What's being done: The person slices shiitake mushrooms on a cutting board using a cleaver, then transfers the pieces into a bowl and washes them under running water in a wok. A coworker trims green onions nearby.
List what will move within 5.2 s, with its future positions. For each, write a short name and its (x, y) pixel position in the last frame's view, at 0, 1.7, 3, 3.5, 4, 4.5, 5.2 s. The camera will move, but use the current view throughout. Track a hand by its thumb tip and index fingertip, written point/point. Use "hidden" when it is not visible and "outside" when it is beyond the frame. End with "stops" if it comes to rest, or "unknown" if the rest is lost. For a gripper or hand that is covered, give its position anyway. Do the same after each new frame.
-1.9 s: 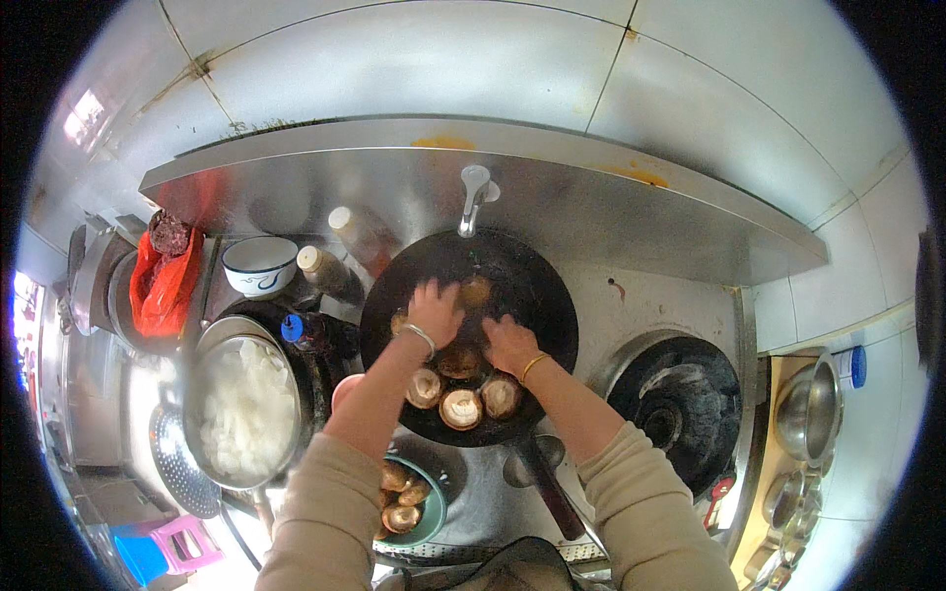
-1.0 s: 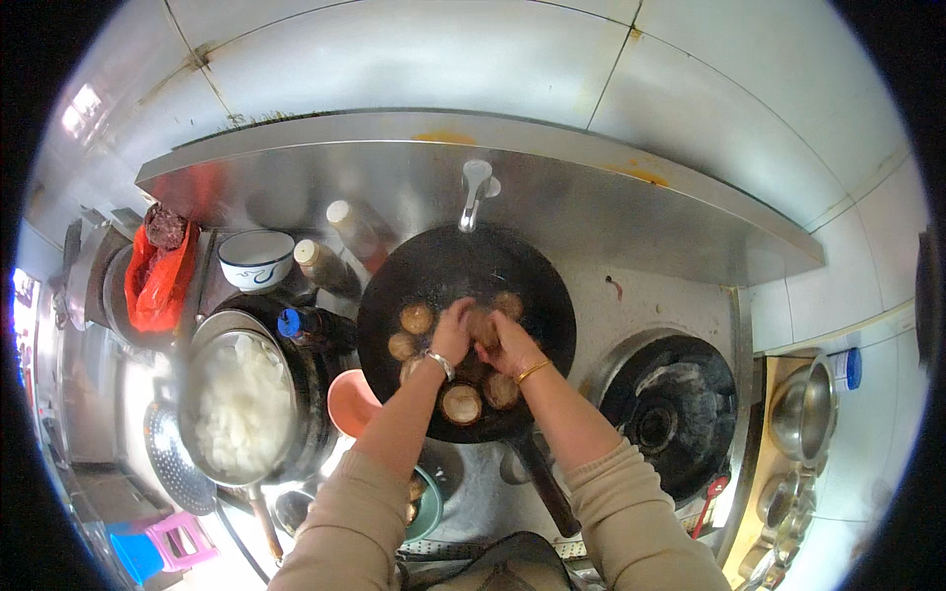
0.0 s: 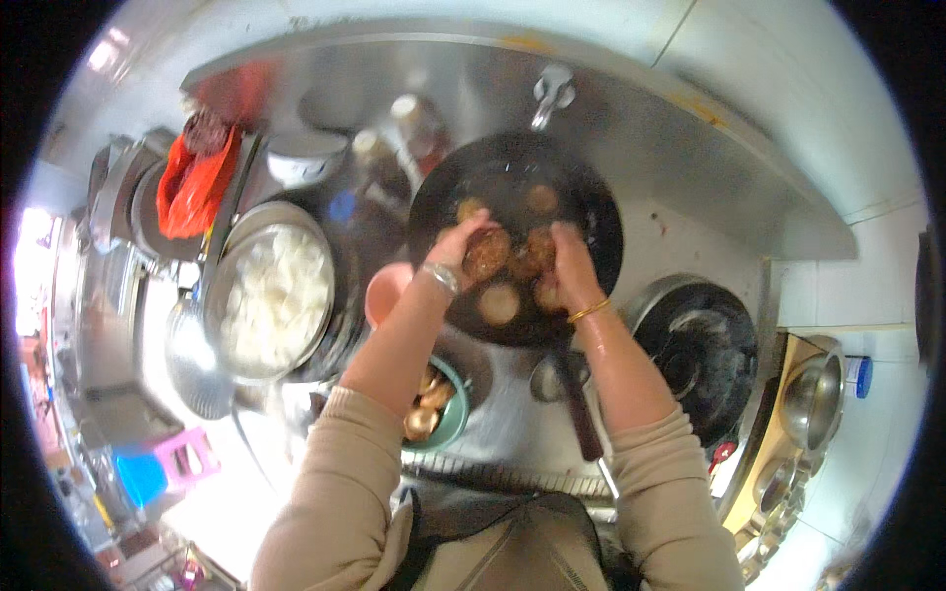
handful of shiitake mushrooms: (506, 254) (513, 249) (551, 254) (538, 258) (548, 260) (511, 267) (406, 379)
left hand: (474, 211)/(491, 226) (488, 219)/(491, 232) (504, 265)/(495, 237) (529, 245)/(534, 226) (547, 251)/(551, 245) (492, 291)/(497, 253) (399, 382)/(389, 347)
right hand: (551, 226)/(533, 234) (540, 243)/(540, 237) (539, 262)/(548, 245) (536, 247)/(531, 236) (554, 249)/(532, 245) (533, 286)/(540, 261) (459, 376)/(464, 351)

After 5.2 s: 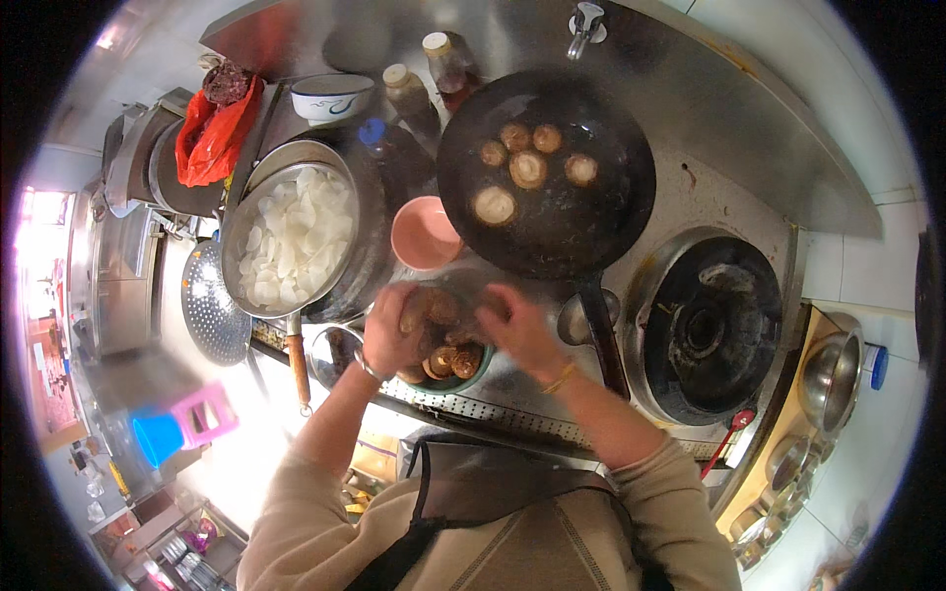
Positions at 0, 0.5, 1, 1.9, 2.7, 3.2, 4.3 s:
handful of shiitake mushrooms: (510, 189) (510, 189) (546, 209) (534, 223) (426, 321) hidden hidden
left hand: (423, 315)/(414, 278) (486, 262)/(476, 215) (516, 214)/(529, 191) (525, 195)/(529, 197) (460, 380)/(456, 364) (468, 305)/(473, 278) (505, 230)/(518, 210)
right hand: (486, 310)/(491, 286) (539, 227)/(532, 195) (564, 225)/(566, 204) (563, 203)/(550, 201) (468, 310)/(473, 290) (538, 238)/(549, 200) (569, 214)/(584, 197)

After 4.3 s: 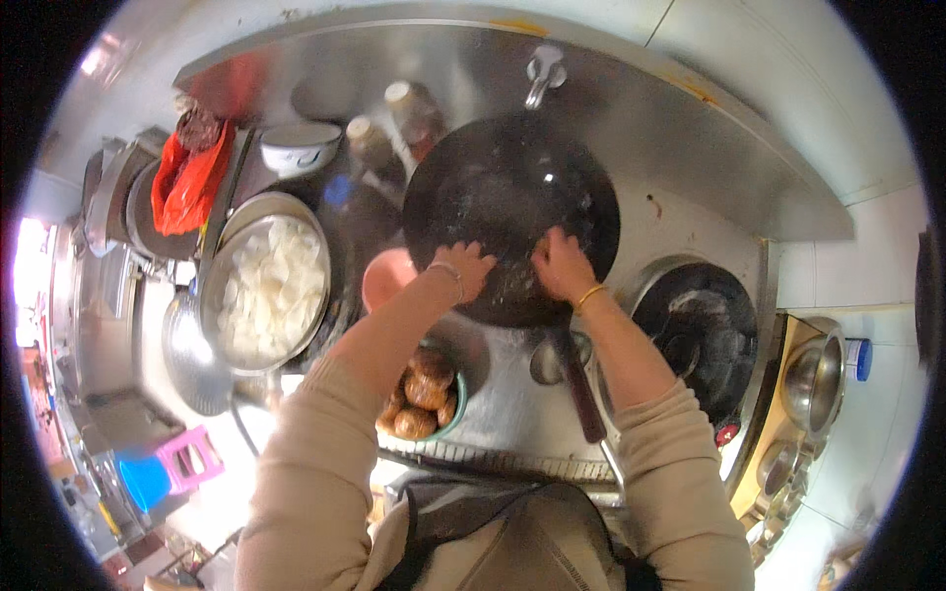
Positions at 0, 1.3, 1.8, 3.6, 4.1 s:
black wok with long handle: (511, 219) (511, 219) (510, 247) (747, 357) (710, 356)
left hand: (474, 277)/(486, 256) (422, 406)/(404, 380) (556, 432)/(536, 388) (379, 412)/(388, 411) (394, 401)/(395, 396)
right hand: (535, 257)/(550, 238) (564, 336)/(572, 334) (512, 378)/(519, 389) (701, 493)/(695, 474) (677, 454)/(676, 454)

